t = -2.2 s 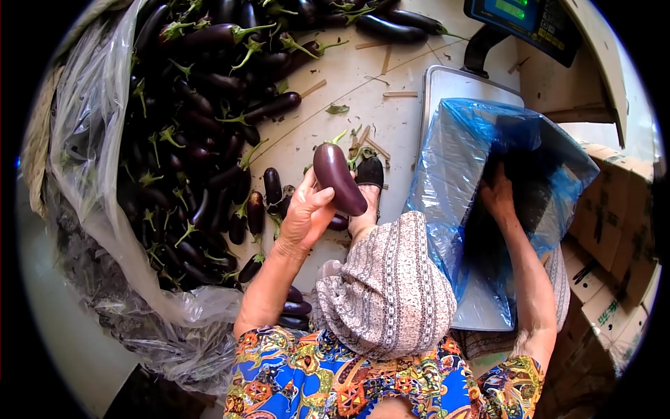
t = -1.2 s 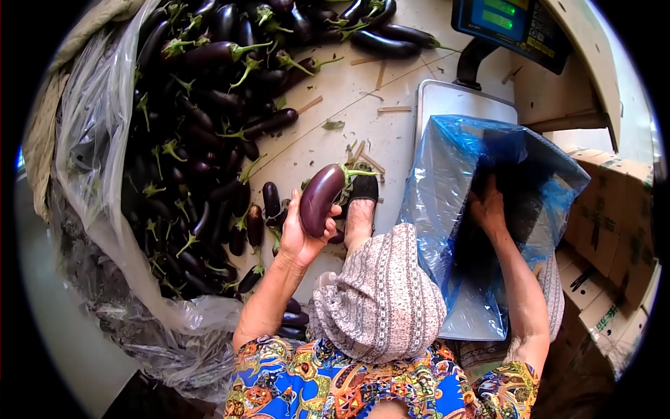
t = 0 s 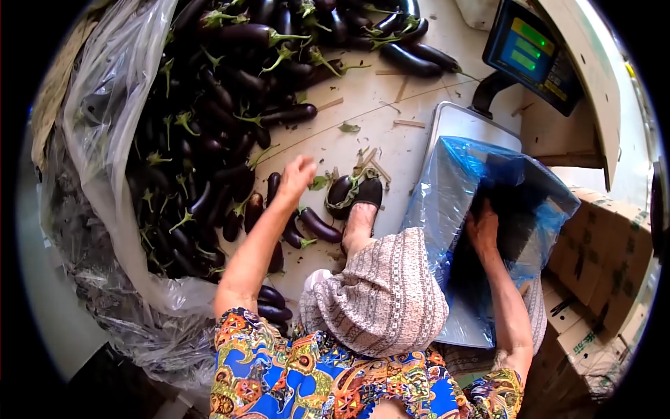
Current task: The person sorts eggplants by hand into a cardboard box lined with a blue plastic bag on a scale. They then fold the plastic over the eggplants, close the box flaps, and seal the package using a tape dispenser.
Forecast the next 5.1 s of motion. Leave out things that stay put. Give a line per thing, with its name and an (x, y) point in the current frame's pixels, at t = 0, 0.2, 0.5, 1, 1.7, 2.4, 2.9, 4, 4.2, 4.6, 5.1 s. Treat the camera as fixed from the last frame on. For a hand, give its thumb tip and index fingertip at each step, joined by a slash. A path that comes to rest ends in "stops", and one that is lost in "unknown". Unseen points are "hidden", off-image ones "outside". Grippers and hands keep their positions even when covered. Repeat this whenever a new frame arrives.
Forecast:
dark purple eggplant: (339, 191) (339, 188) (328, 172) (378, 185) (499, 206) (498, 204) hidden hidden hidden hidden hidden
curved dark eggplant: (291, 229) (291, 229) (291, 229) (291, 229) (291, 229) (291, 229) (291, 229) (489, 262) (458, 246) hidden hidden
purple eggplant: (319, 226) (319, 226) (319, 226) (319, 226) (319, 226) (319, 226) (319, 226) (319, 226) (319, 226) (319, 225) (417, 194)
left hand: (315, 165)/(313, 159) (342, 195)/(328, 177) (334, 186)/(330, 165) (365, 196)/(381, 159) (479, 183)/(483, 146) (305, 161)/(308, 154) (275, 224)/(267, 221) (408, 170)/(415, 149) (308, 172)/(309, 164) (315, 217)/(298, 212) (403, 187)/(387, 134)
right hand: (465, 210)/(478, 198) (468, 210)/(480, 196) (472, 225)/(481, 209) (419, 201)/(422, 197) (518, 224)/(517, 188) (485, 199)/(499, 202) (485, 213)/(503, 200) (502, 266)/(505, 249) (457, 242)/(465, 234) (434, 252)/(454, 233) (481, 237)/(480, 219)

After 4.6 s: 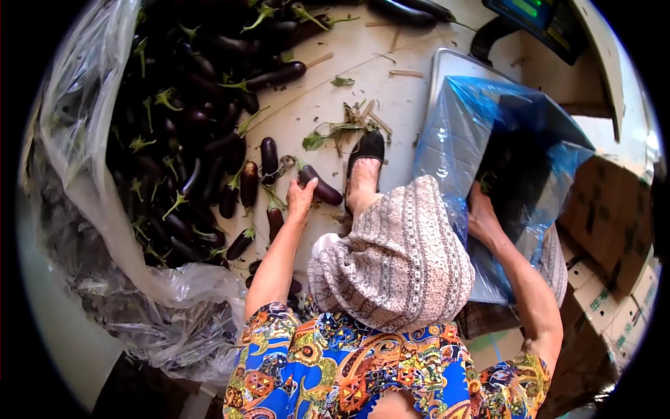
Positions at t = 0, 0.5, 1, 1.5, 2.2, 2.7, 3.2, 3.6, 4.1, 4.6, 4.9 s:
purple eggplant: (320, 188) (436, 130) (497, 201) (485, 216) hidden hidden hidden hidden hidden hidden hidden
scuffed dark eggplant: (269, 157) (269, 157) (269, 157) (269, 157) (269, 157) (287, 132) (326, 110) (285, 135) (385, 54) (529, 163) (534, 223)
left hand: (315, 180)/(296, 178) (422, 127)/(396, 70) (497, 161)/(498, 143) (348, 134)/(350, 125) (257, 170)/(254, 164) (296, 145)/(281, 125) (327, 139)/(299, 95) (288, 139)/(278, 127) (381, 74)/(379, 45) (481, 178)/(520, 144) (477, 203)/(518, 170)
right hand: (449, 206)/(467, 185) (503, 187)/(497, 169) (495, 207)/(509, 188) (497, 216)/(512, 185) (475, 201)/(480, 167) (472, 203)/(473, 171) (472, 199)/(475, 177) (474, 199)/(485, 173) (472, 200)/(484, 174) (550, 194)/(520, 171) (543, 228)/(524, 191)

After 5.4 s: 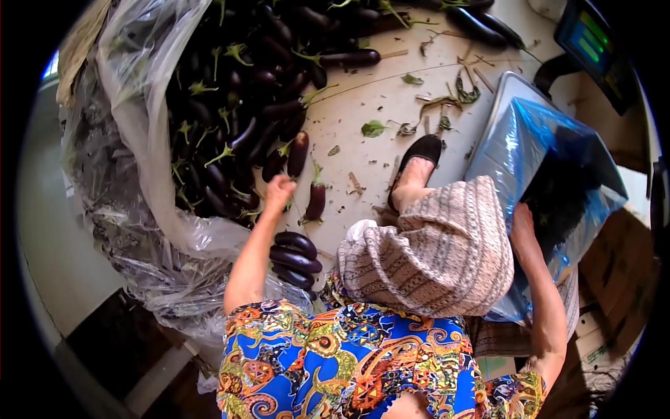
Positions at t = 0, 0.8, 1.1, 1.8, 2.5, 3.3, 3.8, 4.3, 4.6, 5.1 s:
reddish purple eggplant: (315, 202) (353, 165) (366, 164) (376, 161) hidden hidden hidden hidden hidden hidden
brown-tipped eggplant: (297, 154) (297, 154) (297, 154) (297, 154) (311, 153) (326, 151) (430, 112) (430, 112) (430, 112) (418, 112)
long-stemmed dark eggplant: (273, 166) (273, 166) (273, 166) (273, 166) (288, 166) (305, 167) (373, 144) (583, 242) (551, 203) (533, 188)
left hand: (295, 185)/(289, 178) (332, 165)/(362, 139) (350, 170)/(372, 136) (366, 151)/(379, 140) outside (313, 175)/(302, 168) (364, 153)/(372, 125) (560, 215)/(613, 218) (445, 121)/(448, 104) (413, 122)/(404, 110)
right hand: (507, 200)/(504, 206) (538, 228)/(537, 216) (525, 234)/(526, 223) (514, 235)/(516, 223) (514, 239)/(518, 224) (513, 236)/(515, 224) (543, 221)/(542, 207) (599, 231)/(579, 193) (554, 196)/(559, 184) (521, 188)/(551, 161)

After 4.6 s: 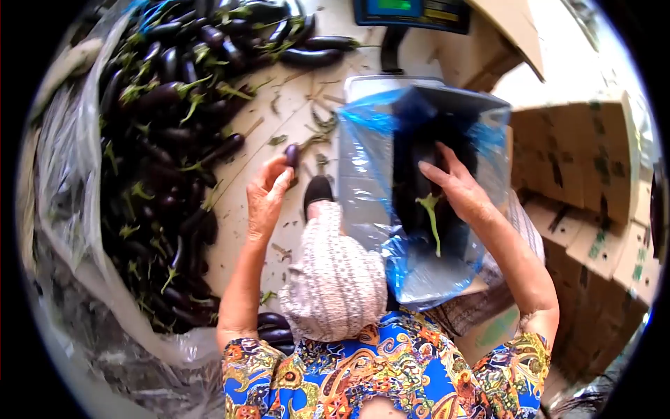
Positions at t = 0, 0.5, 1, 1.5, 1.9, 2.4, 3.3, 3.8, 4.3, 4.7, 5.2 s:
brown-tipped eggplant: (291, 157) (295, 164) (349, 156) (343, 155) (332, 147) (359, 131) (436, 159) hidden hidden hidden hidden
long-stemmed dark eggplant: (427, 173) (392, 167) (391, 182) hidden hidden hidden hidden hidden hidden hidden hidden
thick-stemmed dark eggplant: (208, 178) (208, 178) (208, 178) (208, 178) (208, 178) hidden hidden (214, 176) (244, 198) (395, 184) (391, 209)
left hand: (290, 173)/(286, 157) (294, 176)/(283, 170) (346, 174)/(323, 156) (339, 152)/(335, 132) (338, 160)/(326, 148) (354, 199)/(337, 105) (227, 178)/(214, 167) (227, 173)/(216, 182) (244, 220)/(256, 193) (376, 229)/(394, 184) (355, 159)/(355, 123)
right hand: (422, 167)/(434, 147) (399, 177)/(414, 133) (407, 185)/(411, 153) (417, 197)/(417, 184) (415, 193)/(415, 180) (354, 157)/(355, 116) (423, 155)/(440, 138) (420, 153)/(438, 137) (474, 149)/(481, 135) (451, 227)/(449, 159) (393, 207)/(383, 157)

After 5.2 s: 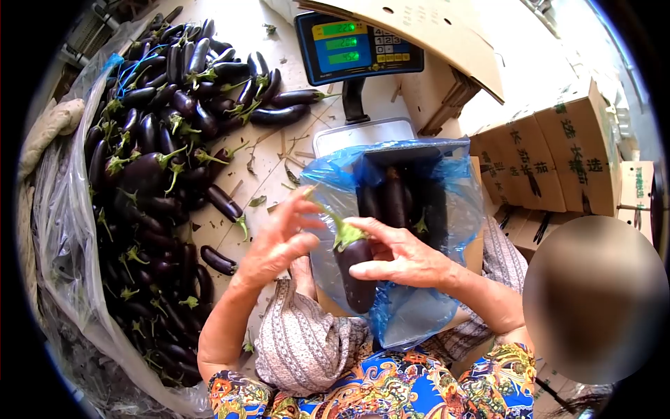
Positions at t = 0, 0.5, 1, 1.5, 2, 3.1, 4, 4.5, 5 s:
thick-stemmed dark eggplant: (356, 272) (411, 272) (399, 258) hidden hidden hidden hidden hidden hidden
small dark eggplant: (218, 260) (218, 260) (209, 263) (246, 231) stops
small curved eggplant: (204, 283) (204, 283) (204, 283) (204, 283) (239, 268) (239, 252) stops
stout dark eggplant: hidden hidden hidden hidden hidden (215, 304) (410, 256) (398, 267) (395, 267)
left hand: (316, 235)/(315, 196) (270, 226)/(276, 216) (222, 272)/(209, 272) (225, 271)/(208, 271) (248, 272)/(239, 269) (222, 310)/(213, 307) (349, 261)/(366, 216) (308, 251)/(313, 230) (302, 235)/(307, 223)
right hand: (354, 273)/(344, 225) (401, 265)/(413, 235) (377, 256)/(387, 231) (374, 258)/(389, 222) (376, 258)/(393, 222) (395, 256)/(397, 223) (406, 244)/(407, 208) (393, 277)/(397, 243) (400, 262)/(398, 239)

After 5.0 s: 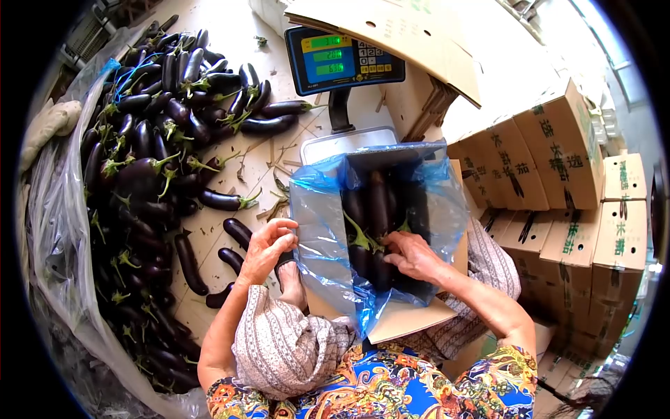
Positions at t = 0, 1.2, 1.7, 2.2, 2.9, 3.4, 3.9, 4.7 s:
stout dark eggplant: (381, 267) (383, 266) (391, 266) (398, 256) (433, 245) (419, 243) (409, 251) (418, 254)
left hand: (291, 236)/(295, 225) (267, 245)/(269, 238) (271, 218)/(273, 206) (319, 233)/(324, 216) (361, 255)/(379, 249) (359, 259)/(370, 253) (360, 259)/(368, 254) (402, 196)/(388, 197)
right hand: (385, 262)/(383, 240) (388, 265)/(400, 253) (388, 271)/(400, 253) (402, 263)/(409, 244) (438, 247)/(439, 220) (424, 238)/(430, 214) (418, 233)/(415, 224) (432, 233)/(428, 223)

